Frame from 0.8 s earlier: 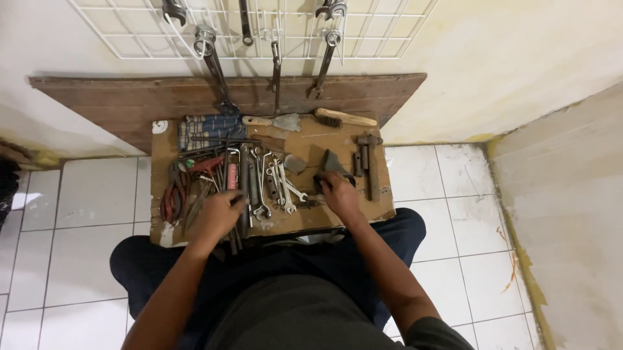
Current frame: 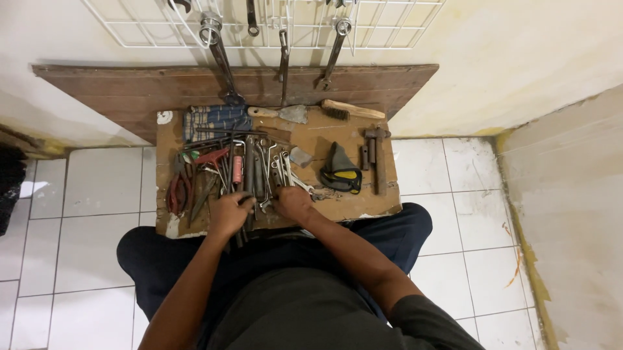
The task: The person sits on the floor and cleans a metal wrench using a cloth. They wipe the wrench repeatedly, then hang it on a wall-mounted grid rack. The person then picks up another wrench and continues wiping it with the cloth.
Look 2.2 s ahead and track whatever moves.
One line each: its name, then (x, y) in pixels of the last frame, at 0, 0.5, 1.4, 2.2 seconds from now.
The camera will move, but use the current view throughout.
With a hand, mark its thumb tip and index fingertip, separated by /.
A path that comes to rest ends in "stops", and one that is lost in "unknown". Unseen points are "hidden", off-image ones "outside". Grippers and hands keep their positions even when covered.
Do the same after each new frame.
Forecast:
long silver wrench: (263, 177) (269, 167) (245, 172) (276, 169)
small gray cloth: (301, 156) (301, 156) (299, 154) (295, 194)
left hand: (253, 202)/(250, 199) (272, 180)/(272, 189) (242, 190)/(245, 186) (275, 193)/(274, 189)
right hand: (274, 204)/(280, 197) (279, 201)/(277, 193) (304, 172)/(302, 158) (297, 192)/(294, 188)

